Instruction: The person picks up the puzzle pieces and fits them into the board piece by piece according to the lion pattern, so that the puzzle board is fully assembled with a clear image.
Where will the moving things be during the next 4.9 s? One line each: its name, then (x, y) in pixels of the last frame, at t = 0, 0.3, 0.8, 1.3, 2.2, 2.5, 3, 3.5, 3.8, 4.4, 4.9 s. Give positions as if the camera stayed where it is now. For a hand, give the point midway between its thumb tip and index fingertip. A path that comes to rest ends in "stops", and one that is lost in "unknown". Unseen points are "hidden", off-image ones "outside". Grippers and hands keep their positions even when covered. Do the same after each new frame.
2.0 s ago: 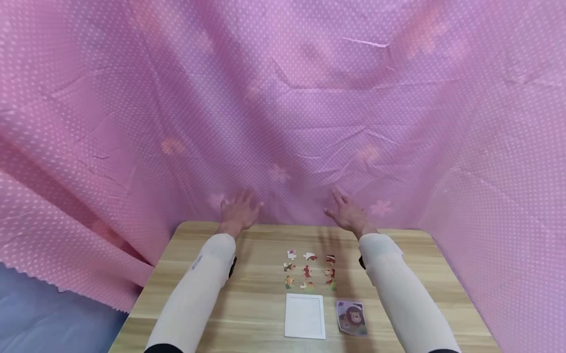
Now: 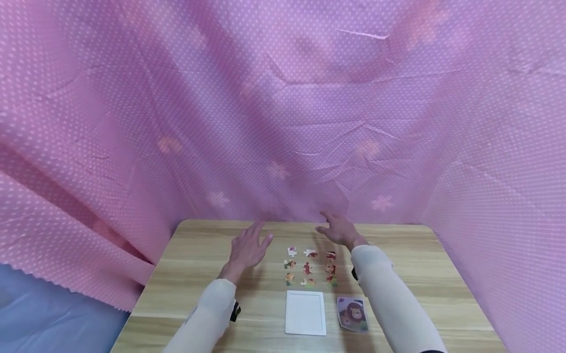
left hand: (264, 227) (265, 235) (266, 246) (271, 252) (276, 267) (279, 275) (282, 287) (285, 301) (287, 308) stops
right hand: (314, 219) (312, 221) (310, 225) (309, 226) (301, 230) (299, 231) (297, 235) (296, 239) (295, 240) (291, 243) (289, 244)

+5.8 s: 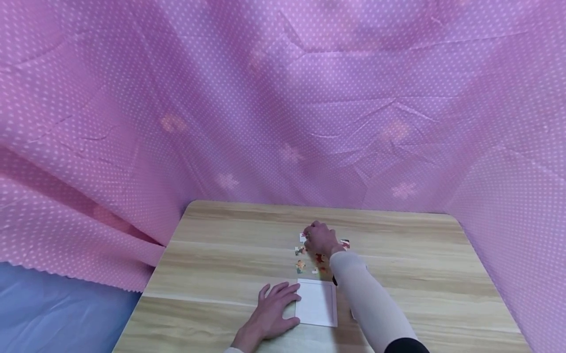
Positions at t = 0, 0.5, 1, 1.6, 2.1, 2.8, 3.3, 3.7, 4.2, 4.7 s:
white puzzle piece with pink motif: (303, 237) (304, 239) (303, 237) (303, 241) (304, 243) (303, 248) (304, 256) (304, 260) (305, 271) (306, 281)
right hand: (301, 238) (301, 237) (302, 238) (300, 238) (300, 239) (299, 245) (299, 252) (299, 257) (302, 267) (303, 275)

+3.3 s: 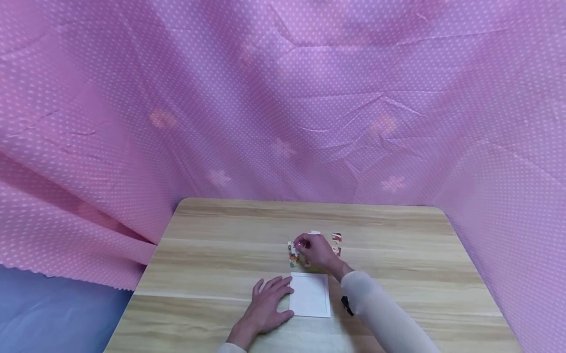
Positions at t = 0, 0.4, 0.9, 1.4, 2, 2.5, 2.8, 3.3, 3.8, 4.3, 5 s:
white puzzle piece with pink motif: (296, 249) (297, 253) (298, 264) (299, 273) (298, 279) stops
right hand: (291, 246) (291, 250) (295, 260) (296, 268) (296, 275) (295, 277) (295, 278) (294, 281) (292, 278) (297, 269) (302, 254)

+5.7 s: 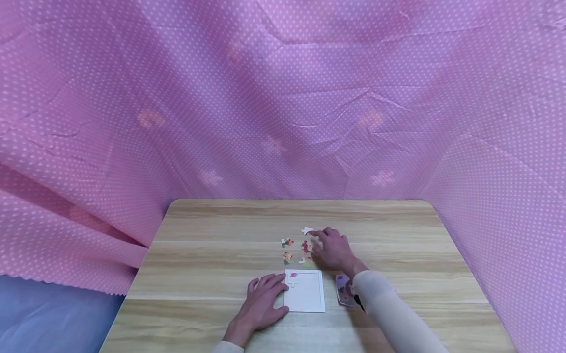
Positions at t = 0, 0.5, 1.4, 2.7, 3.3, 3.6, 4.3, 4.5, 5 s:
white and reddish-brown puzzle piece: (308, 231) (308, 231) (307, 227) (306, 227) (306, 227) (306, 229) (306, 237) (307, 239) (306, 249)
right hand: (308, 239) (308, 232) (306, 229) (305, 228) (306, 226) (305, 228) (305, 235) (305, 237) (305, 248)

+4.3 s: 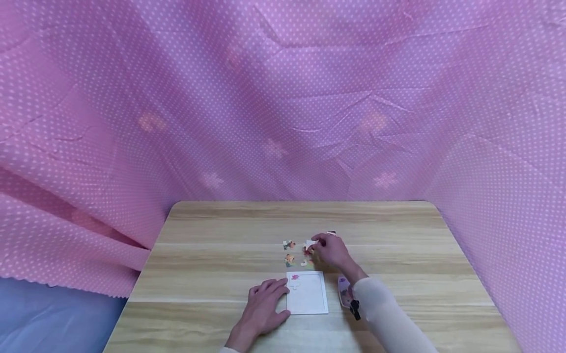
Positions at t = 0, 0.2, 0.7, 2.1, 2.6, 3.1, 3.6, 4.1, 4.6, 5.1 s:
white and reddish-brown puzzle piece: (310, 244) (311, 246) (310, 257) (305, 278) (305, 276) (306, 276) (306, 276) (306, 279) (310, 285) (310, 285)
right hand: (309, 242) (309, 244) (310, 255) (301, 277) (301, 275) (301, 274) (302, 274) (303, 270) (311, 263) (319, 253)

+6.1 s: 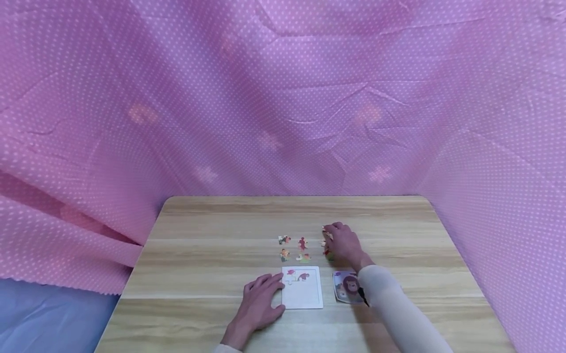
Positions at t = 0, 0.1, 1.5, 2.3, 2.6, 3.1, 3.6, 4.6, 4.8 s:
dark red puzzle piece with white corner: (326, 230) (326, 230) (326, 228) (326, 225) (330, 224) (329, 225) (326, 235) (322, 250) (321, 253)
right hand: (320, 231) (320, 231) (322, 230) (322, 227) (326, 223) (326, 226) (322, 236) (318, 250) (317, 253)

